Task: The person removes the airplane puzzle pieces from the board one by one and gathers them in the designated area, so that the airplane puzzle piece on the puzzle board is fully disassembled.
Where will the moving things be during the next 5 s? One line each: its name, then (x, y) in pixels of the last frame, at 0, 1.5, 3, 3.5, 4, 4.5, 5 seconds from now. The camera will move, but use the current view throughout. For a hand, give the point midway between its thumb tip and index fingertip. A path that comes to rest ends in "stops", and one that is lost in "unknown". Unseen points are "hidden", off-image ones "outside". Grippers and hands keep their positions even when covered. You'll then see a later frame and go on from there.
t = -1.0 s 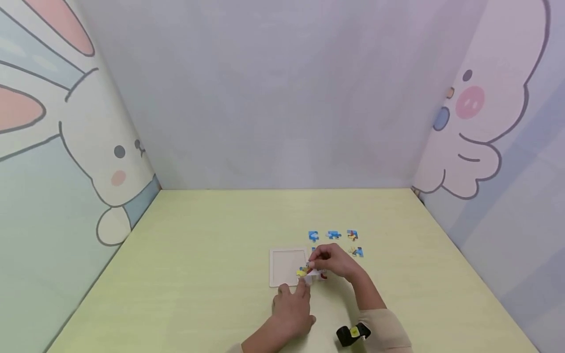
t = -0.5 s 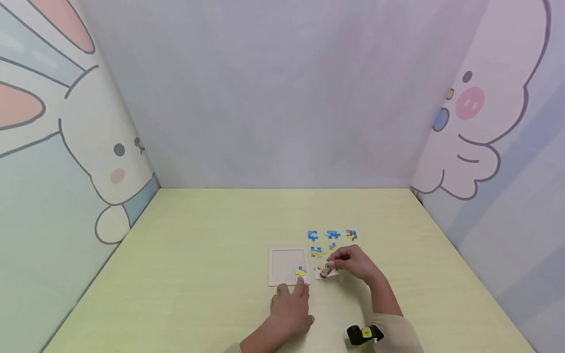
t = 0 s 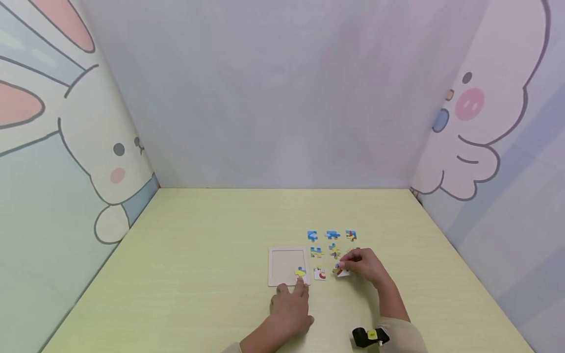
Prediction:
yellow and white puzzle piece with blue tab: (301, 274) (301, 274) (298, 275) (298, 275) (299, 270) (305, 265) (320, 267)
left hand: (310, 308) (309, 304) (281, 275) unknown
right hand: (342, 268) (337, 269) (300, 279) (300, 277) (301, 271) (307, 267) (323, 267)

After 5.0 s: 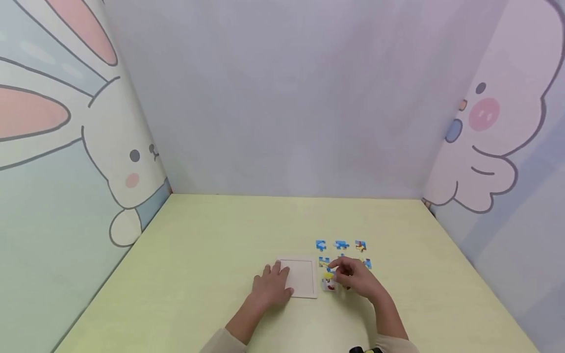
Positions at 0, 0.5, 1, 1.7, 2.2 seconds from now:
yellow and white puzzle piece with blue tab: (329, 277) (348, 276) (363, 277) (371, 282) (371, 282)
right hand: (332, 276) (351, 276) (370, 278) (378, 283) (379, 284)

